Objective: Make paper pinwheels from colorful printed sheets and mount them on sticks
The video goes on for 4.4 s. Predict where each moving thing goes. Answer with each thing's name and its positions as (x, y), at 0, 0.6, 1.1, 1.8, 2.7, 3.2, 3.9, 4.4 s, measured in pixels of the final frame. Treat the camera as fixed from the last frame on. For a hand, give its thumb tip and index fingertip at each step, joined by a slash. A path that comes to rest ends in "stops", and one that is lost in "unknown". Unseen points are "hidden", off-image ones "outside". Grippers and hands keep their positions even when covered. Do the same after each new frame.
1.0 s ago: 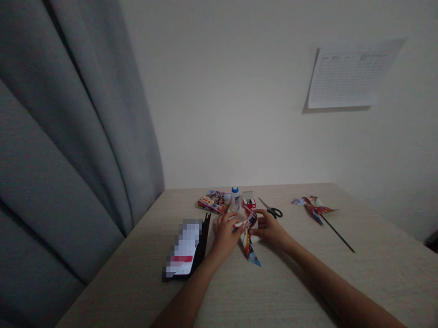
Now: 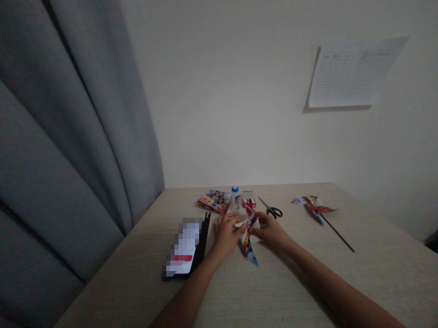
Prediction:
left hand: (244, 226)/(243, 223) (243, 229)/(243, 229) (242, 228)/(243, 228) (242, 226)/(243, 227) (245, 233)/(244, 227) (244, 234)/(243, 229) (243, 234)/(243, 230) (244, 233)/(244, 233)
right hand: (249, 231)/(248, 219) (248, 230)/(252, 219) (248, 232)/(246, 229) (249, 231)/(247, 231) (249, 232)/(249, 216) (248, 233)/(249, 231) (249, 233)/(253, 236) (251, 233)/(252, 234)

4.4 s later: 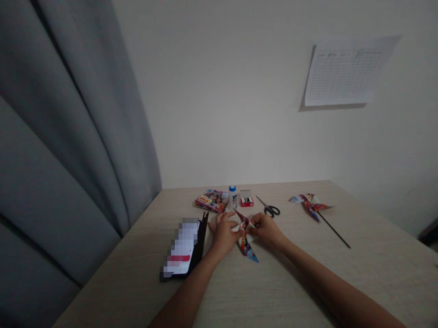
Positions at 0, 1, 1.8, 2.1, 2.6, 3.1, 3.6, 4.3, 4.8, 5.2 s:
colorful paper pinwheel: (244, 227) (246, 228) (251, 226) (251, 225) (251, 225) (257, 229) stops
thin dark stick: hidden hidden (206, 240) (210, 240) (227, 246) (232, 236) (232, 240) stops
left hand: (242, 232)/(242, 232) (237, 233)/(235, 224) (206, 225)/(211, 223) (212, 227)/(215, 225) (227, 234)/(226, 233) (233, 235)/(234, 232) (234, 238)/(233, 231) (235, 238)/(233, 230) (233, 240)/(231, 230) (231, 241)/(228, 230)
right hand: (249, 231)/(251, 233) (251, 229)/(251, 231) (257, 226)/(257, 221) (258, 222)/(256, 210) (256, 224)/(256, 211) (262, 228)/(259, 223) (259, 228)/(256, 226) stops

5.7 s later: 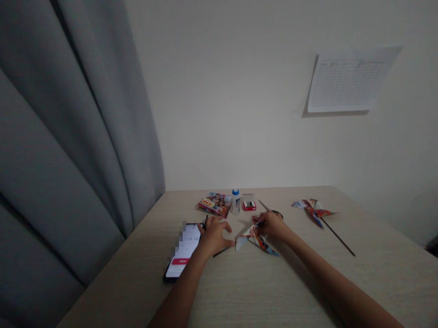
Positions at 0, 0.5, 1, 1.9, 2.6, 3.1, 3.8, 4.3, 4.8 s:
colorful paper pinwheel: (256, 234) (254, 233) (255, 234) (254, 232) (253, 231) (253, 230) (253, 230) (256, 227) (262, 223)
thin dark stick: (233, 243) (233, 243) (234, 244) (234, 244) (234, 244) (233, 243) (234, 244) (237, 241) (241, 237)
left hand: (234, 246)/(230, 234) (234, 246)/(230, 234) (234, 246)/(230, 234) (234, 247)/(230, 234) (234, 246)/(231, 234) (234, 247)/(231, 234) (234, 247)/(232, 233) (240, 241)/(237, 235) (235, 241)/(238, 241)
right hand: (258, 232)/(259, 228) (258, 230)/(258, 225) (259, 232)/(260, 229) (258, 231)/(259, 226) (258, 230)/(257, 225) (259, 230)/(257, 224) (257, 231)/(259, 226) (259, 226)/(256, 214) (267, 221)/(265, 213)

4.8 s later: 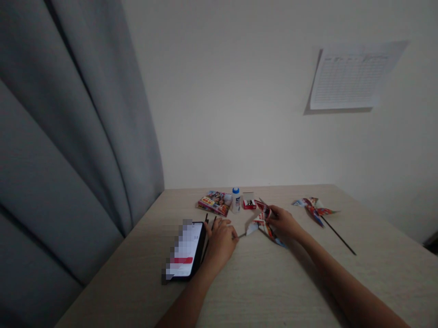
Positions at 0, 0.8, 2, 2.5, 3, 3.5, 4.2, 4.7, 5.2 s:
colorful paper pinwheel: (263, 221) (259, 203) (271, 197) (278, 201) (286, 205) (294, 210) stops
thin dark stick: (241, 236) (246, 225) (271, 224) hidden hidden hidden (312, 233) stops
left hand: (236, 240)/(238, 240) (240, 232)/(241, 233) (250, 238)/(250, 233) (250, 244)/(249, 236) (252, 244)/(249, 231) (253, 245)/(249, 229) (252, 246)/(247, 227) (241, 242)/(244, 218) (194, 250)/(199, 228)
right hand: (268, 220)/(265, 211) (268, 212)/(270, 211) (272, 215)/(273, 216) unknown

